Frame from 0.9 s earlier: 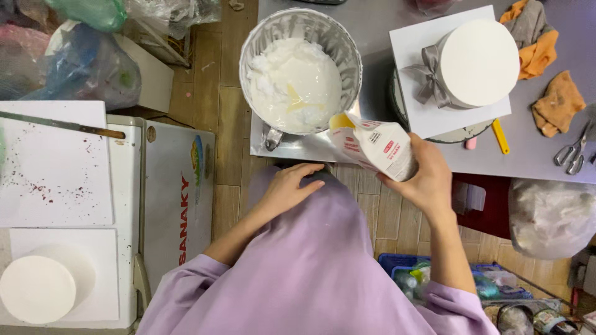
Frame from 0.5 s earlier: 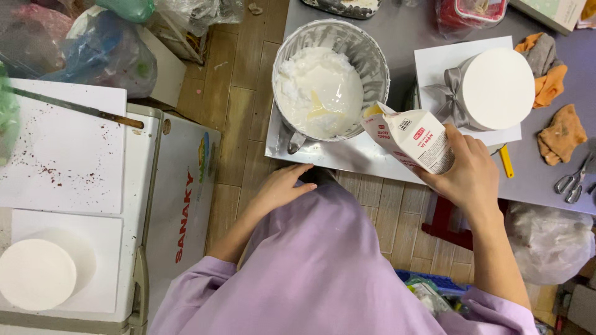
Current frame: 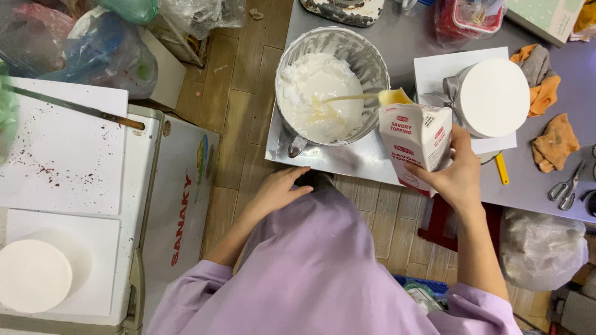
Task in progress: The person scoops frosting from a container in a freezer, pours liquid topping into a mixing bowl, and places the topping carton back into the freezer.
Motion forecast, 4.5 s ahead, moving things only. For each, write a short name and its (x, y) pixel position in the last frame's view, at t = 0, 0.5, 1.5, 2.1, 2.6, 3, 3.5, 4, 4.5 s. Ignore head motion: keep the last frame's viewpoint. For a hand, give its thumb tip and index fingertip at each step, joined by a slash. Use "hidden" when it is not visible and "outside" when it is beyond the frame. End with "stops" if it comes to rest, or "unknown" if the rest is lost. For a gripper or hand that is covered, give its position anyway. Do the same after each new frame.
white and red topping carton: (415, 141) (379, 136) (271, 270) (178, 292) (117, 287) (137, 280) (155, 196) (99, 242) outside
left hand: (310, 190)/(307, 167) (311, 191)/(305, 170) (270, 316)/(251, 315) (180, 324)/(152, 326) (118, 308)/(104, 309) (107, 328)/(94, 327) (146, 260)/(134, 266) outside (148, 327)/outside
right hand: (408, 166)/(444, 126) (380, 174)/(373, 142) (284, 265)/(256, 232) (206, 292)/(182, 264) (158, 277)/(125, 262) (160, 283)/(118, 274) (177, 208)/(163, 192) (118, 246)/(75, 231) (5, 280)/outside

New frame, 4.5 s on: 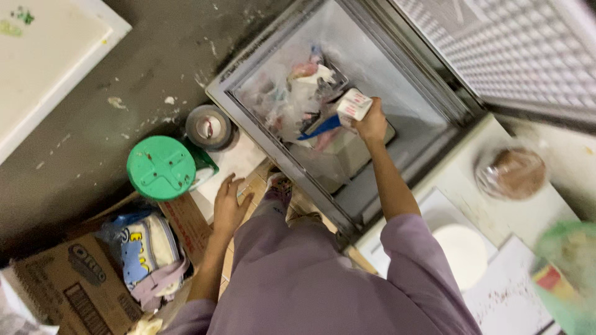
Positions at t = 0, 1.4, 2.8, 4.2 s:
white and red topping carton: (353, 107) (364, 115) hidden hidden
white chest freezer lid: (508, 51) (508, 51) (297, 107) hidden
left hand: (251, 192)/(241, 177) (241, 200)/(241, 190) (394, 274)/(385, 264) outside
right hand: (351, 121)/(370, 103) (358, 112)/(384, 106) outside outside

